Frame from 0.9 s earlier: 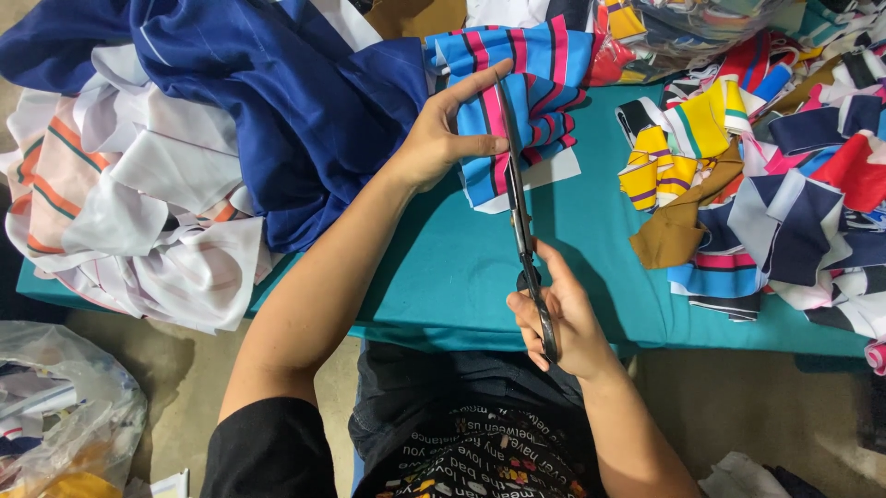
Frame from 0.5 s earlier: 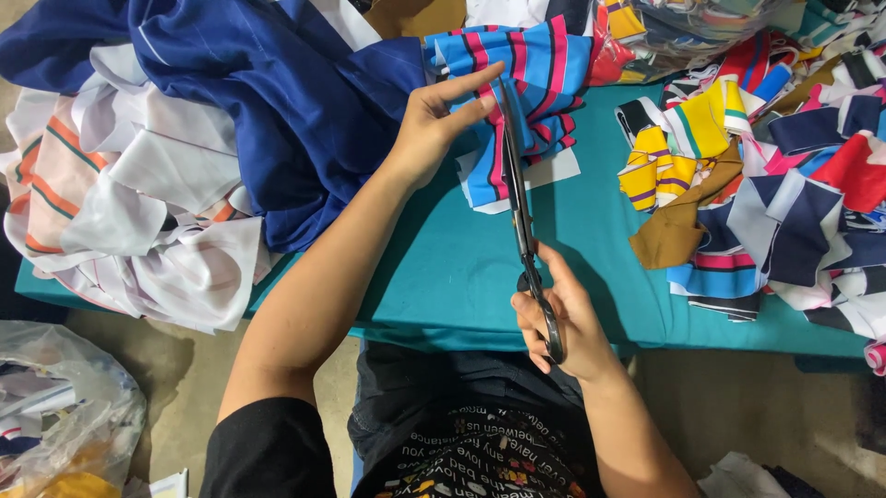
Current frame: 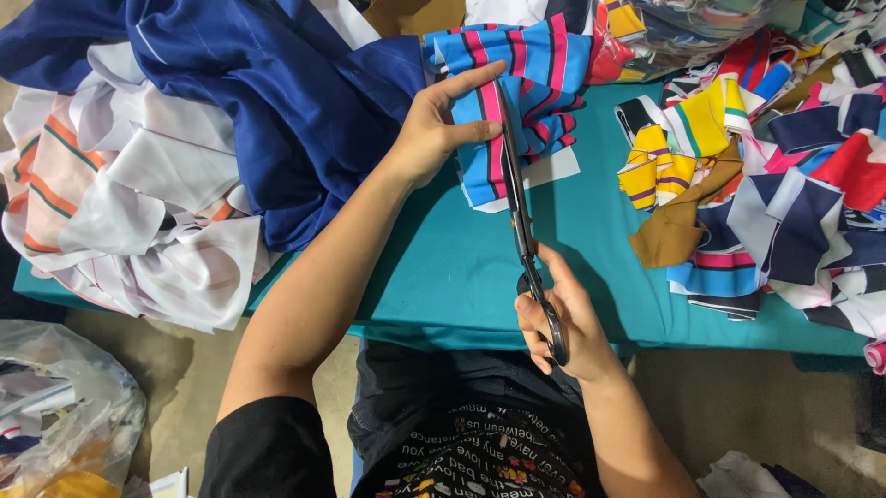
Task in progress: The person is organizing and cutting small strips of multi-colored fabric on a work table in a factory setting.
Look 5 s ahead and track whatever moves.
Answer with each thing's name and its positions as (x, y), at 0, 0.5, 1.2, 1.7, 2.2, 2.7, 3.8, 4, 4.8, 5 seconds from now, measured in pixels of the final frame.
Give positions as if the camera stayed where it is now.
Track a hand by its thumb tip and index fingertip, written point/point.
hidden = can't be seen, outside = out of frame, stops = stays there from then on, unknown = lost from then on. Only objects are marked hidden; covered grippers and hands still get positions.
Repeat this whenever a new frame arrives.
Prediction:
left hand: (498, 128)/(500, 67) (507, 145)/(504, 60) (506, 145)/(501, 58) (508, 150)/(503, 59) (495, 120)/(499, 67) (506, 144)/(505, 59) (502, 140)/(500, 56) (499, 134)/(500, 57) (493, 120)/(495, 64) (492, 119)/(492, 61)

